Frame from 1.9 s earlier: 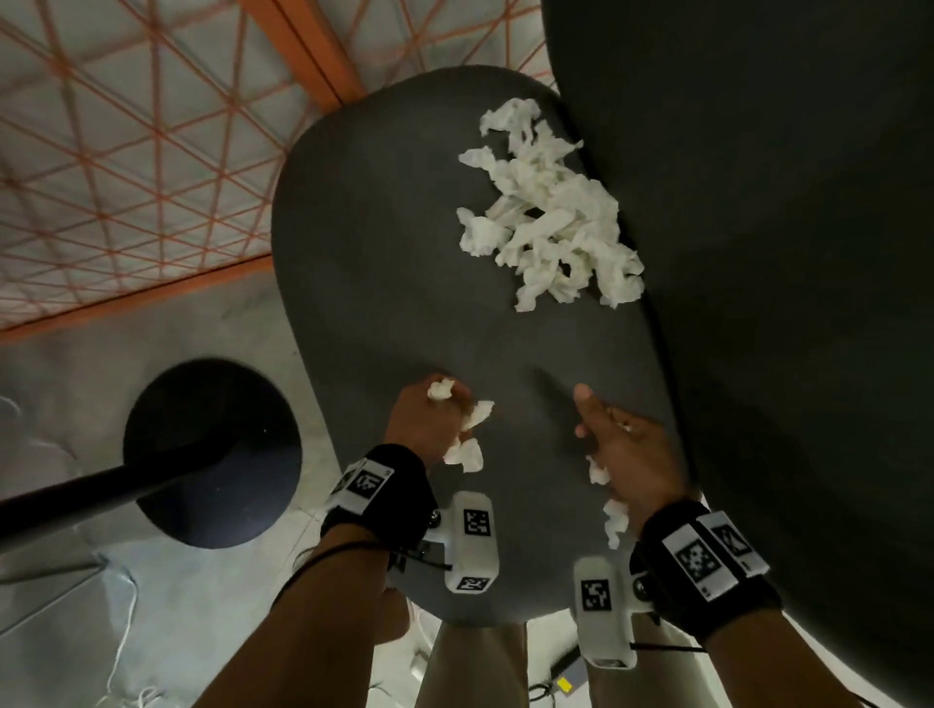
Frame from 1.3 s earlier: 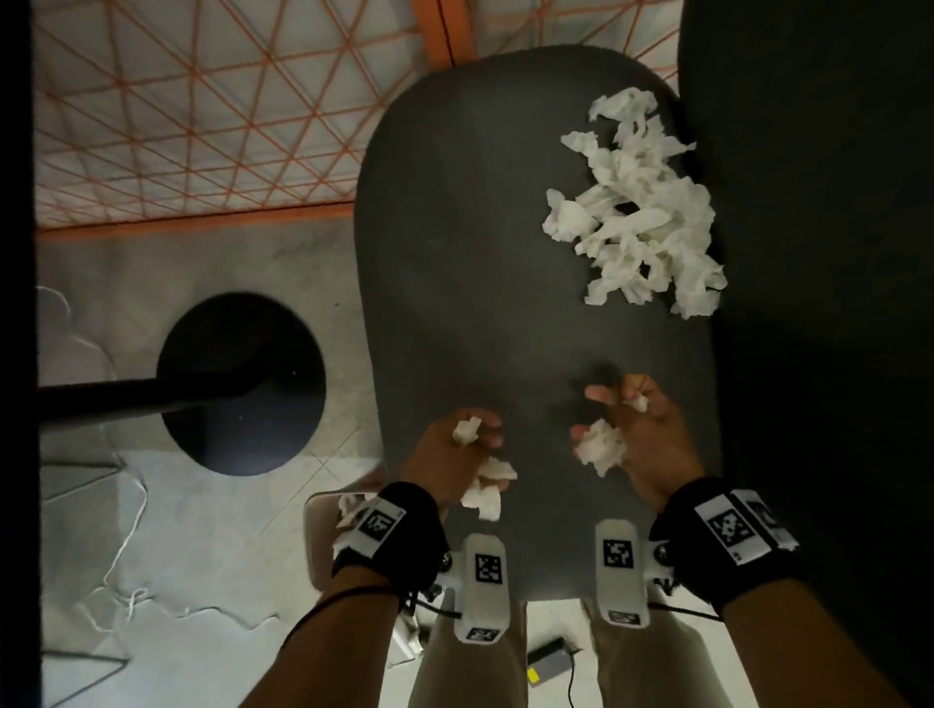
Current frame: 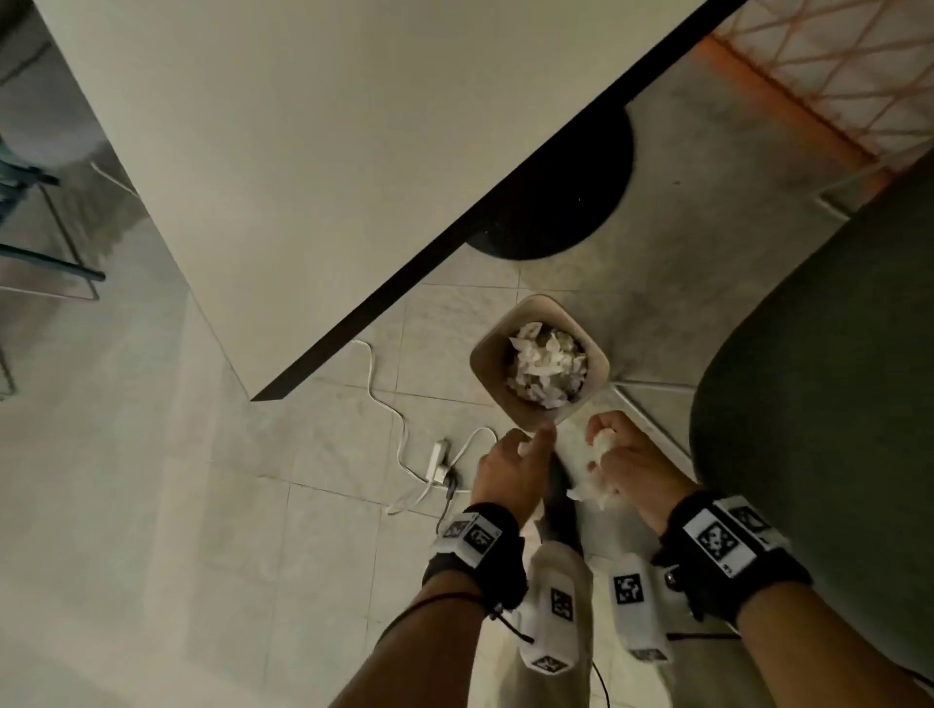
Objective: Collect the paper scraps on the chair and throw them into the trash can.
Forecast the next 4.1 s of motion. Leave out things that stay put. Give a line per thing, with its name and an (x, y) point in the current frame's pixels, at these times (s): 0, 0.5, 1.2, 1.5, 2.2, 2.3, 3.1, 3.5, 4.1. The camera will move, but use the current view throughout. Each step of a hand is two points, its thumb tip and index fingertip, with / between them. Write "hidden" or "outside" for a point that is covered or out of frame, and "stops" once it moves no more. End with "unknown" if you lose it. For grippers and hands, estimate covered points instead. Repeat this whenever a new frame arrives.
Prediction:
small wad of white paper scraps: (525, 448) (522, 385) hidden hidden hidden hidden hidden hidden hidden
small wad of white paper scraps: (598, 467) (555, 381) hidden hidden hidden hidden hidden hidden hidden
left hand: (554, 422)/(544, 459) (523, 401)/(514, 364) (561, 396)/(569, 382) (772, 460)/(808, 454) outside outside outside outside outside
right hand: (603, 465)/(583, 437) (547, 397)/(566, 368) (600, 415)/(592, 400) (850, 487)/(845, 463) outside outside outside outside outside

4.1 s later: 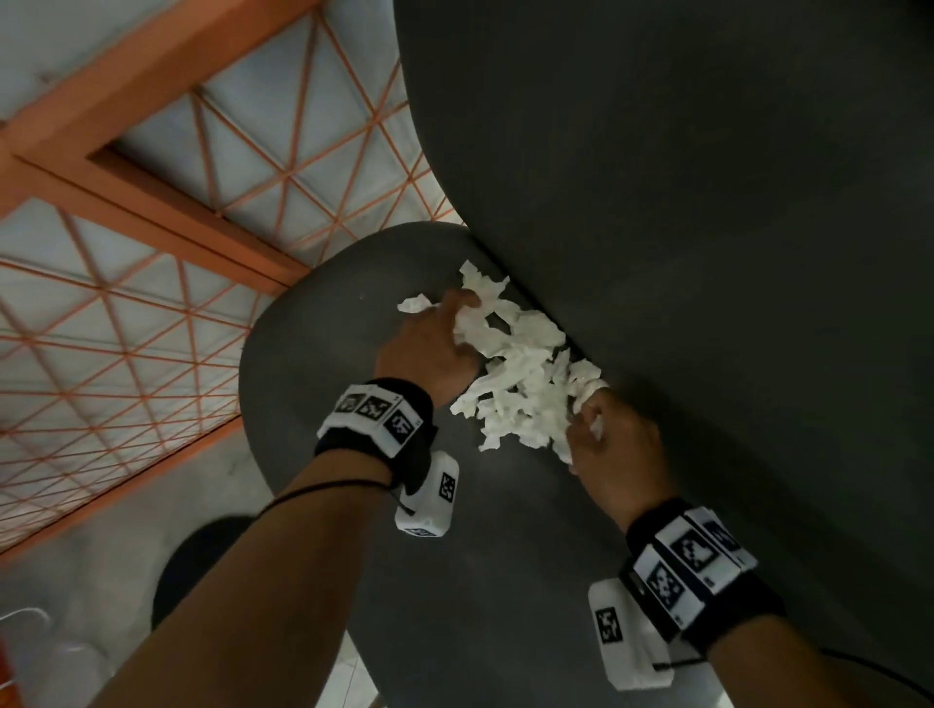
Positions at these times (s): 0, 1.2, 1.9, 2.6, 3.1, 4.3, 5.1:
bunch of crumpled white paper scraps: (482, 317) (452, 334) (449, 335) (491, 321) (444, 380) (505, 442) (513, 442)
bunch of crumpled white paper scraps: (537, 397) (529, 396) (522, 418) (544, 451) (556, 486) (559, 446) (569, 519)
left hand: (467, 352)/(481, 303) (402, 327)/(409, 361) (415, 355)/(409, 351) (479, 324)/(468, 326) (419, 402)/(416, 426) (508, 464)/(488, 432) (518, 447)/(533, 445)
right hand: (572, 424)/(580, 429) (525, 402)/(529, 402) (512, 343)/(526, 364) (560, 424)/(586, 381) (577, 475)/(588, 483) (539, 388)/(553, 399) (540, 481)/(555, 442)

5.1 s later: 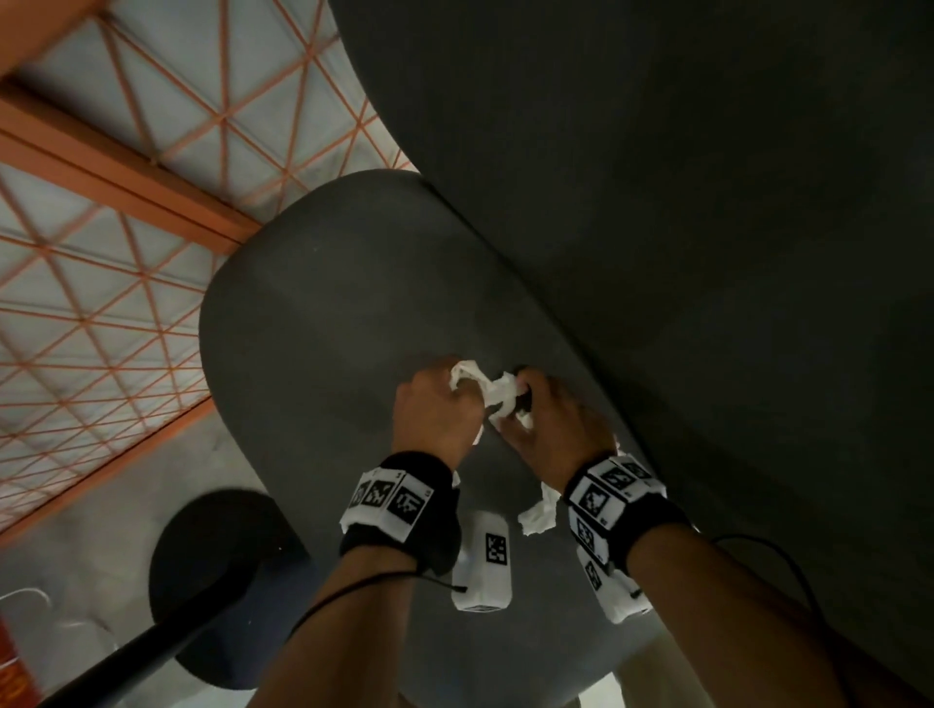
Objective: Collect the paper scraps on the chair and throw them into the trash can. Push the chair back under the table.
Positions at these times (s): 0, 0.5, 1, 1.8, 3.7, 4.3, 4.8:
bunch of crumpled white paper scraps: (474, 387) (437, 477) (466, 682) outside hidden hidden hidden
bunch of crumpled white paper scraps: (534, 460) (524, 467) (568, 550) outside hidden hidden hidden
left hand: (469, 382)/(486, 381) (436, 458)/(461, 454) (449, 670)/(468, 639) outside unknown
right hand: (499, 421)/(514, 383) (515, 420)/(528, 440) (553, 515)/(537, 499) outside unknown

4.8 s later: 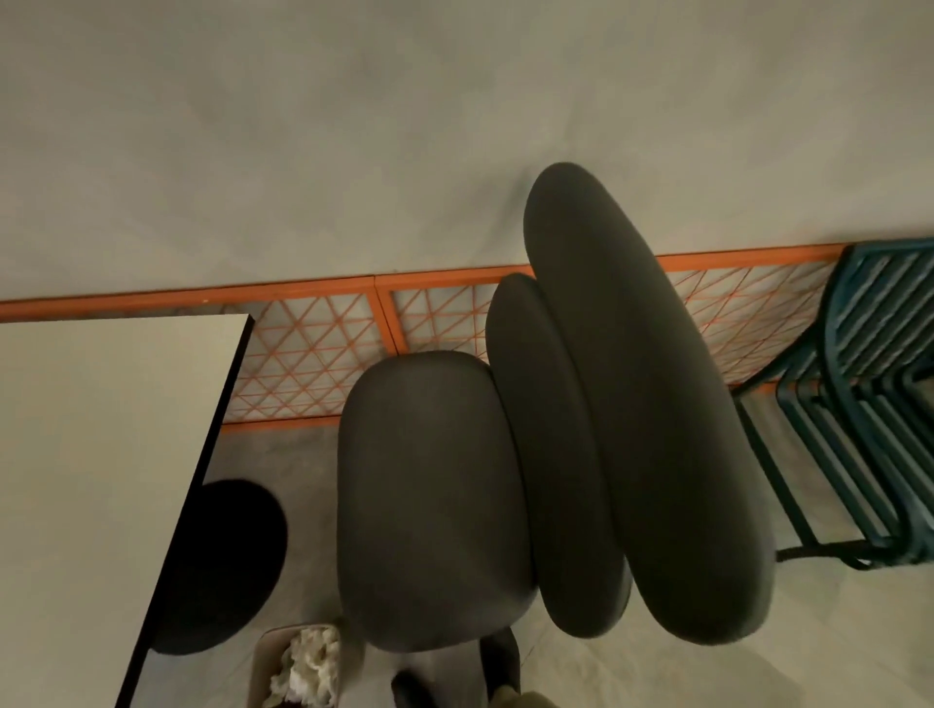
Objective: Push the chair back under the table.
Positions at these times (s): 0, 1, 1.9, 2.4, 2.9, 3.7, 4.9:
gray padded chair: (555, 453) (555, 453) (555, 453) (555, 453) (555, 453) (642, 325) (437, 358)

